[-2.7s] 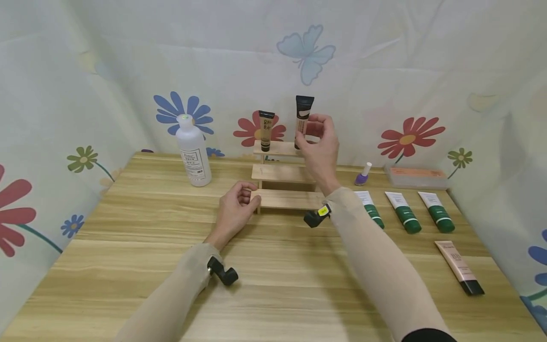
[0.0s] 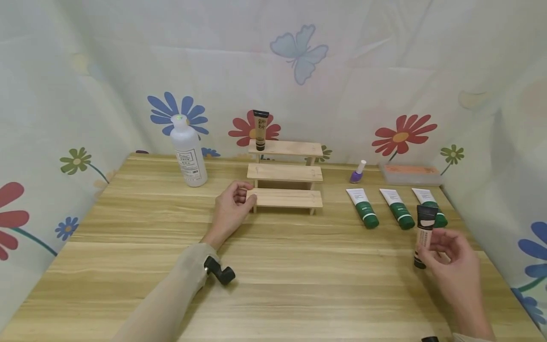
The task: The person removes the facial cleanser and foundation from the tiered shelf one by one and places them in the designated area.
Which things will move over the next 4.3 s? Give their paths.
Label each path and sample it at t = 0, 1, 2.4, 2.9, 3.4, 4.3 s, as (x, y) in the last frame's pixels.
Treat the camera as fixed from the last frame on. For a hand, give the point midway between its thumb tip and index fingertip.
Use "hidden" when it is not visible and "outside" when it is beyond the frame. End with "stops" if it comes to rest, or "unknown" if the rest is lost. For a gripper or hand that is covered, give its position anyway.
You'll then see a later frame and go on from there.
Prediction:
beige foundation tube with black ends: (424, 237) (413, 254) (420, 259) stops
right hand: (414, 237) (406, 252) (407, 194) (353, 153) (310, 135) (258, 128)

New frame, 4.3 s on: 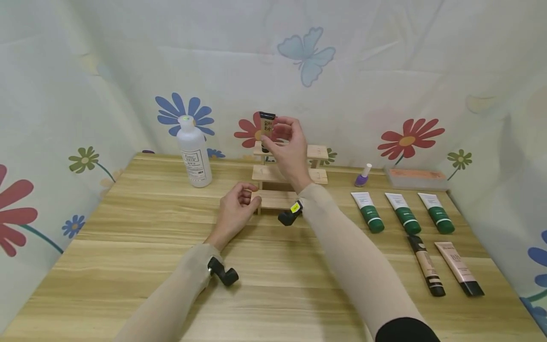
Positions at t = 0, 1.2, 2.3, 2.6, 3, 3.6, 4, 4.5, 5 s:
small tan foundation tube with black cap: (267, 132) (278, 128) (339, 141) (367, 156) (390, 180) (400, 218) (396, 240) (392, 256) (389, 260)
right hand: (263, 130) (273, 125) (333, 139) (359, 153) (382, 176) (393, 211) (388, 231) (382, 245) (378, 248)

